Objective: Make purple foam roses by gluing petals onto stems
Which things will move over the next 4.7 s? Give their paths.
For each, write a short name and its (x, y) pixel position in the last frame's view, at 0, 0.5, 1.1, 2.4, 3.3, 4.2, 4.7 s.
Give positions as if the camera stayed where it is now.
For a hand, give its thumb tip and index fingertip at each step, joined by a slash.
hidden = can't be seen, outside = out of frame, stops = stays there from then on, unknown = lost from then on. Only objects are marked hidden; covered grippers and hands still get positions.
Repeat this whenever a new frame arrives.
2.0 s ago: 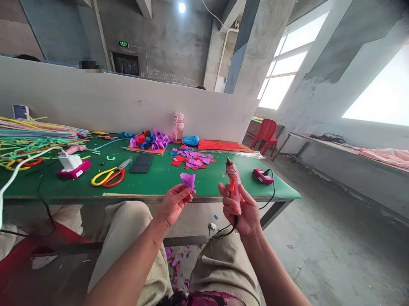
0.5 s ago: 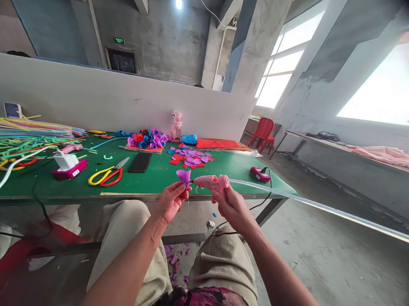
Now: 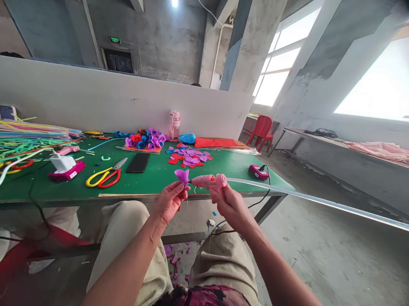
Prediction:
pink hot glue gun: (212, 183) (212, 182) (221, 180) (207, 187) (210, 186) (207, 189) (222, 175)
right hand: (212, 191)/(213, 198) (213, 190)/(211, 195) (220, 187)/(218, 195) (209, 198)/(207, 201) (209, 197)/(208, 199) (208, 198)/(207, 198) (218, 180)/(217, 183)

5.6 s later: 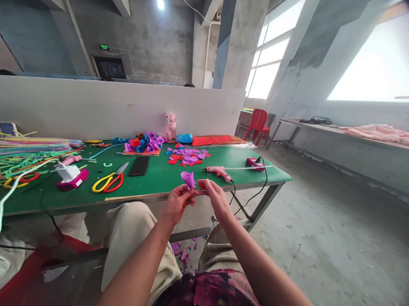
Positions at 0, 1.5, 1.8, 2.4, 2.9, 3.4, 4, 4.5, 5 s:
purple foam rose: (189, 179) (190, 179) (191, 180) (196, 182) (198, 184) (197, 183) (199, 186) (203, 191) (206, 191)
left hand: (195, 189)/(195, 189) (197, 191)/(195, 188) (198, 192)/(197, 190) (201, 193)/(201, 195) (202, 197)/(202, 196) (202, 197)/(202, 196) (201, 197)/(204, 196) (204, 202)/(205, 203) (208, 205)/(210, 209)
right hand: (207, 180)/(198, 182) (203, 193)/(201, 184) (213, 184)/(208, 193) (194, 190)/(196, 190) (199, 192)/(196, 190) (197, 197)/(197, 192) (201, 199)/(198, 189) (208, 204)/(202, 192) (213, 205)/(203, 201)

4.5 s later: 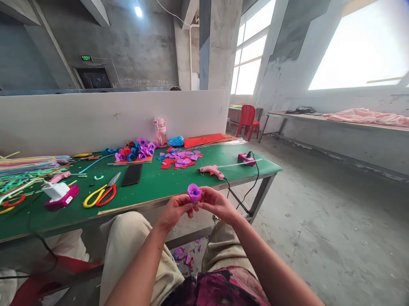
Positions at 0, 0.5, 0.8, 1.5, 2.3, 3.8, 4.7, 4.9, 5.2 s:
purple foam rose: (194, 193) (197, 192) (204, 192) (201, 197) (206, 198) (203, 193) (202, 192) stops
left hand: (196, 203)/(198, 205) (201, 206)/(204, 209) (206, 206)/(209, 210) (199, 202)/(202, 202) (199, 200)/(204, 200) (196, 198)/(199, 196) (195, 199)/(198, 195) (196, 198)/(198, 196) (196, 199)/(199, 199)
right hand: (200, 205)/(194, 193) (204, 205)/(196, 203) (210, 203)/(204, 202) (218, 193)/(208, 191) (212, 192)/(206, 194) (208, 196)/(207, 196) (206, 197)/(206, 195) (208, 192)/(205, 194) (210, 188)/(209, 194)

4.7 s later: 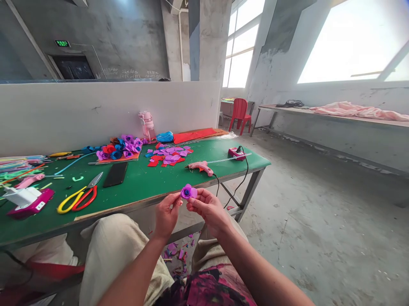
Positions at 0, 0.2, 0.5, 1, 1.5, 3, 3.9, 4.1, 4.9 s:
purple foam rose: (188, 192) (186, 192) (185, 193) (153, 144) (142, 144) (149, 151) (149, 152) stops
left hand: (181, 199)/(185, 195) (181, 199)/(185, 196) (182, 199)/(186, 199) (160, 151)/(164, 153) (146, 148)/(149, 152) (151, 154)/(151, 152) stops
right hand: (190, 199)/(191, 196) (192, 193)/(190, 195) (194, 188)/(194, 194) (166, 156)/(169, 162) (148, 148)/(144, 152) (151, 153)/(150, 150) (153, 147)/(151, 147) (154, 147)/(151, 149) (155, 146)/(153, 150)

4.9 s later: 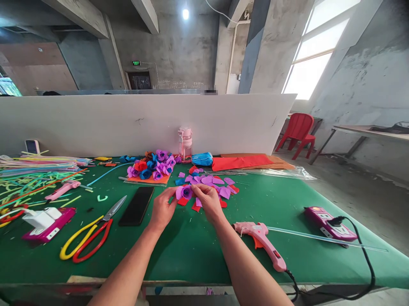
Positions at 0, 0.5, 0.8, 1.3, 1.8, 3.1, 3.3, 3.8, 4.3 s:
right hand: (191, 186)/(188, 190) (190, 186)/(187, 189) (191, 187)/(190, 190) (190, 193)/(187, 193) (189, 193)/(189, 193) (194, 185)/(191, 187) (181, 201)/(183, 191) (193, 185)/(190, 191) (190, 190)/(189, 190)

